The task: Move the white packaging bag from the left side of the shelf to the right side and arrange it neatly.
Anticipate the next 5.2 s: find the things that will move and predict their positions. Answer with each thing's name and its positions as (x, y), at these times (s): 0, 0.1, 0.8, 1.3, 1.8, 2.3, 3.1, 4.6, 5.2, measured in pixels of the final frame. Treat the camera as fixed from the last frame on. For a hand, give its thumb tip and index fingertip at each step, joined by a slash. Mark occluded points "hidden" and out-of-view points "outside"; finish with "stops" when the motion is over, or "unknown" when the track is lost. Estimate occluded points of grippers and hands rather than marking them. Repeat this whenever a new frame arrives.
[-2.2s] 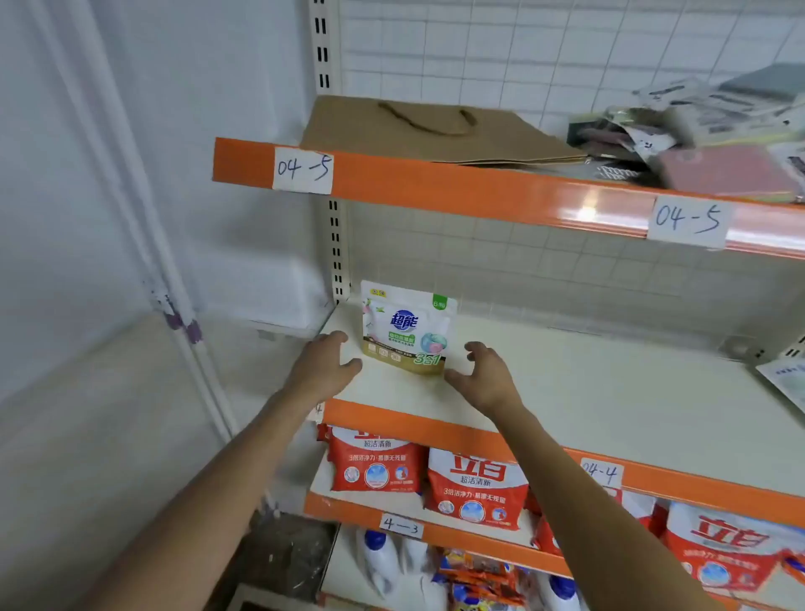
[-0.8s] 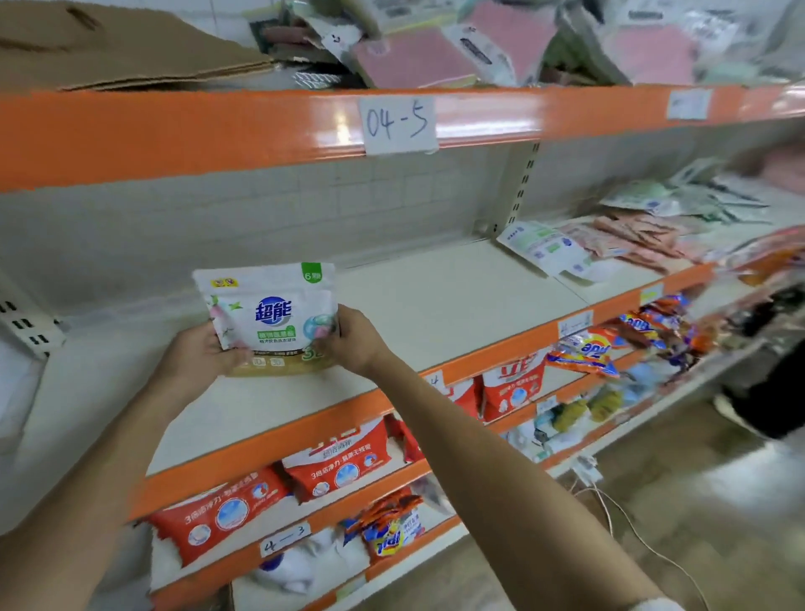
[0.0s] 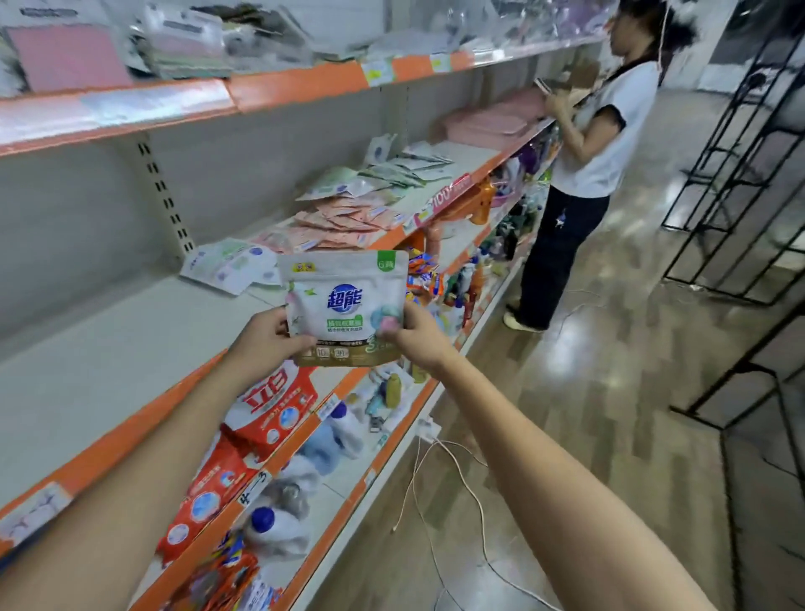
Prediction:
white detergent pouch with gold base: (345, 307) (389, 295) (510, 228) (564, 200) (576, 169) (542, 148) (509, 126) (472, 139) (471, 139)
left hand: (311, 344)/(315, 324) (354, 327)/(359, 311) (482, 249)/(484, 238) (537, 218)/(540, 212) (549, 190)/(547, 184) (519, 168)/(520, 161) (492, 144)/(489, 140) (442, 157)/(445, 149) (425, 156)/(422, 150)
right hand: (382, 332)/(379, 315) (420, 317)/(416, 304) (525, 255)/(524, 243) (572, 225)/(571, 216) (579, 193)/(578, 183) (543, 170)/(540, 162) (506, 147)/(503, 140) (473, 157)/(467, 151) (484, 157)/(484, 150)

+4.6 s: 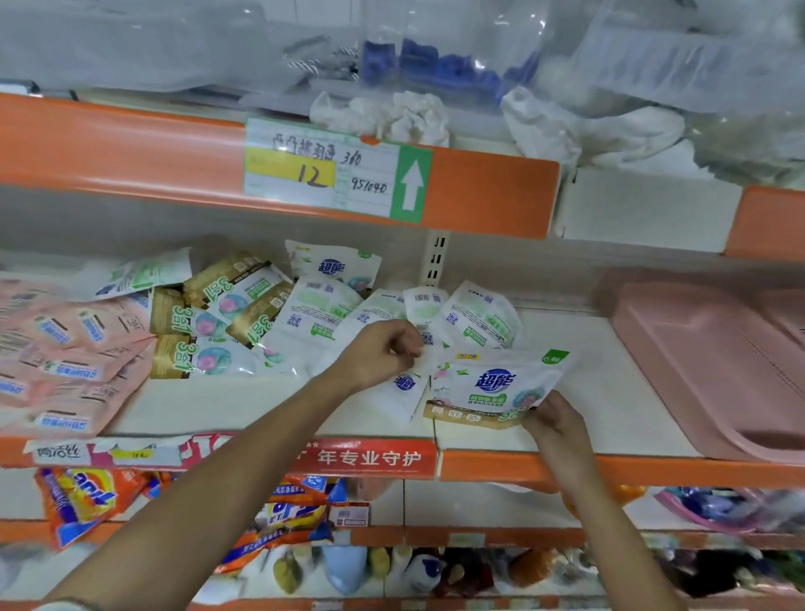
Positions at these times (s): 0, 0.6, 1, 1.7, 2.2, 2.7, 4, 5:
white detergent pouch with gold base: (425, 309) (424, 310) (417, 313) (320, 312) (310, 385) (342, 400) (344, 388) (344, 388)
white detergent pouch with gold base: (274, 338) (274, 338) (274, 338) hidden hidden (282, 322) (344, 278) (241, 357)
left hand: (402, 362)/(418, 352) (413, 328)/(433, 313) (388, 307)/(406, 303) (272, 283)/(271, 303) (255, 386)/(261, 386) (350, 341)/(358, 327) (319, 223)/(334, 211) (214, 313)/(242, 305)
right hand: (521, 416)/(516, 389) (546, 442)/(557, 427) (466, 476)/(458, 462) (345, 418)/(350, 401) (333, 409)/(331, 390) (368, 422)/(369, 402) (458, 414)/(428, 402) (406, 342)/(373, 336)

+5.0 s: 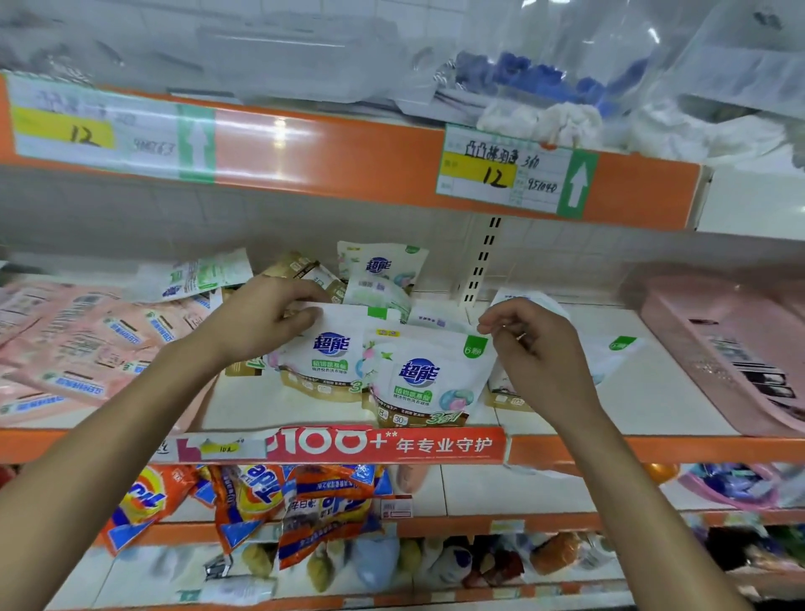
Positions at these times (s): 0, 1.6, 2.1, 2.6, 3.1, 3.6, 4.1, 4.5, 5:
white detergent pouch with gold base: (528, 306) hidden hidden (524, 317) (554, 298) (550, 293) (549, 303) (549, 286) (549, 286)
white detergent pouch with gold base: (440, 321) (440, 321) (440, 321) (440, 321) (440, 321) (440, 321) (440, 321) (428, 325) (454, 338)
left hand: (315, 309)/(330, 301) (471, 280)/(450, 287) (470, 279)/(453, 285) (453, 276)/(452, 278) (443, 282)/(442, 283) (447, 281)/(443, 281) (429, 269)/(431, 273) (379, 254)/(375, 256) (397, 272)/(391, 267)

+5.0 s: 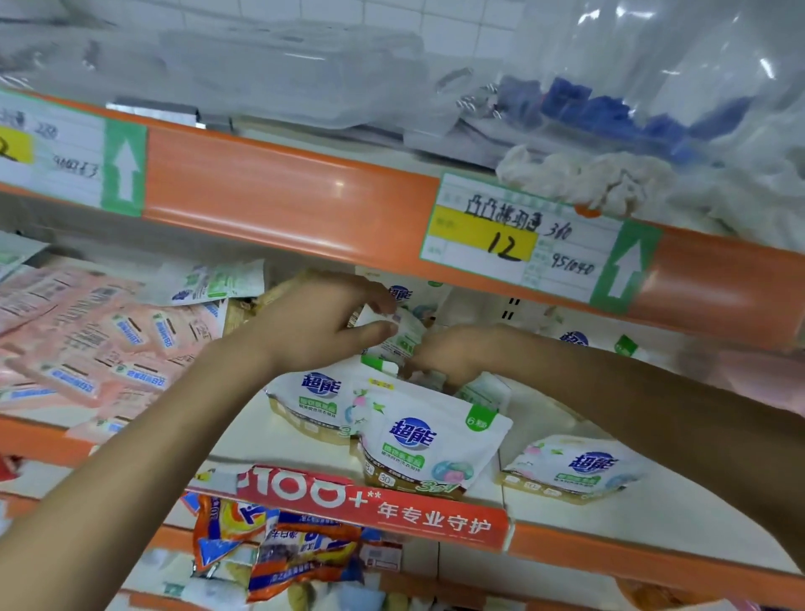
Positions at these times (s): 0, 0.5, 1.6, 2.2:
white detergent pouch with gold base: (579, 469) (561, 569) hidden hidden
white detergent pouch with gold base: (468, 388) (483, 397) (512, 379) (505, 374)
white detergent pouch with gold base: (396, 334) (396, 332) (414, 359) (417, 347)
left hand: (393, 323)/(397, 310) (390, 326)/(383, 313) (451, 377)/(437, 354) (428, 411)/(438, 379)
right hand: (440, 395)/(403, 368) (435, 394)/(410, 376) (525, 402)/(522, 382) (514, 414)/(527, 381)

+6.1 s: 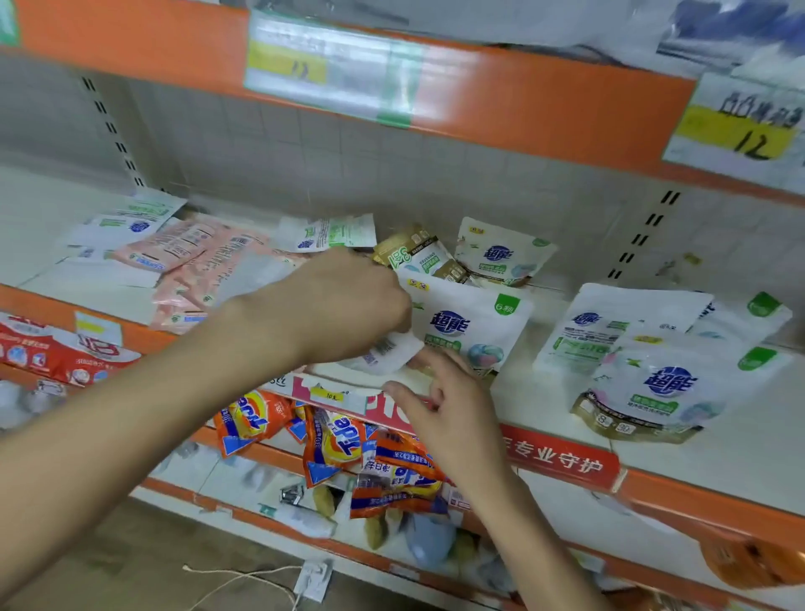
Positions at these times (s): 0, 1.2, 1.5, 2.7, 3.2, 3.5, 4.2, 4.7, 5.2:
white detergent pouch with gold base: (459, 325) (455, 310) (456, 316) (539, 326) stops
white detergent pouch with gold base: (371, 353) (477, 360) (495, 371) (533, 378) stops
white detergent pouch with gold base: (421, 256) (421, 256) (421, 256) (448, 297) (448, 302) (438, 298) (343, 285) (402, 318) (394, 341)
left hand: (361, 305)/(382, 324) (405, 279)/(405, 272) (404, 349)/(424, 318) (428, 272)/(427, 270) (450, 292)/(433, 283) (423, 282)/(413, 272) (308, 318)/(315, 292) (296, 266)/(304, 257) (400, 242)/(402, 238)
right hand: (385, 383)/(400, 342) (512, 400)/(519, 385) (522, 402)/(528, 387) (561, 451)/(595, 427) (486, 467)/(484, 457) (438, 436)/(440, 430) (357, 340)/(377, 333) (432, 346)/(435, 343) (426, 365)/(427, 354)

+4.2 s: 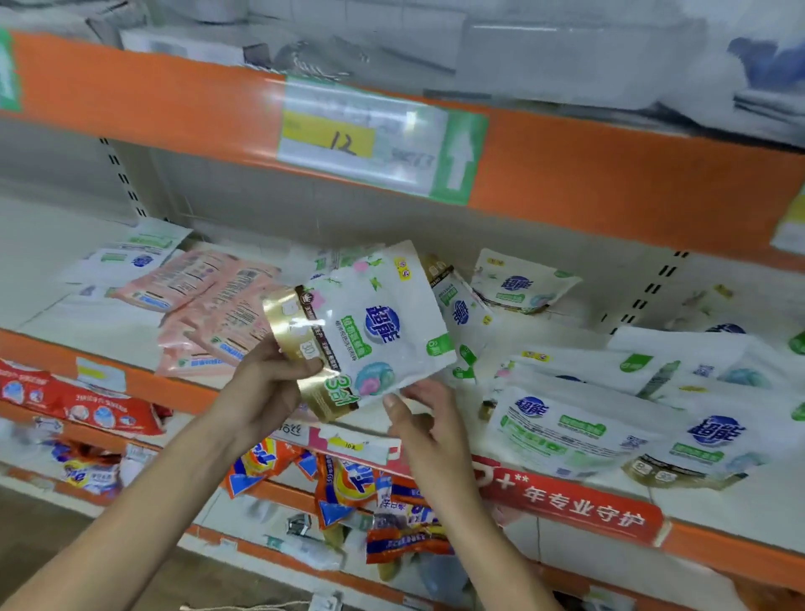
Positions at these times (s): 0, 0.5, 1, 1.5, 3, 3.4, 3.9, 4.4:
white detergent pouch with gold base: (362, 330) (420, 362) (415, 387) stops
white detergent pouch with gold base: (450, 300) (450, 300) (430, 287) (435, 294) (409, 253) (451, 255) (522, 312) (549, 323)
left hand: (329, 374)/(332, 337) (312, 310)/(320, 300) (418, 278)/(420, 273) (431, 280)/(412, 273) (377, 286)/(391, 253) (390, 287)/(392, 263) (390, 263)/(395, 258) (466, 265)/(468, 251)
right hand: (382, 396)/(400, 382) (461, 398)/(465, 395) (455, 419)/(456, 407) (446, 427)/(464, 401) (490, 265)/(497, 260) (521, 236)/(525, 238) (582, 280)/(571, 274) (612, 305)/(595, 308)

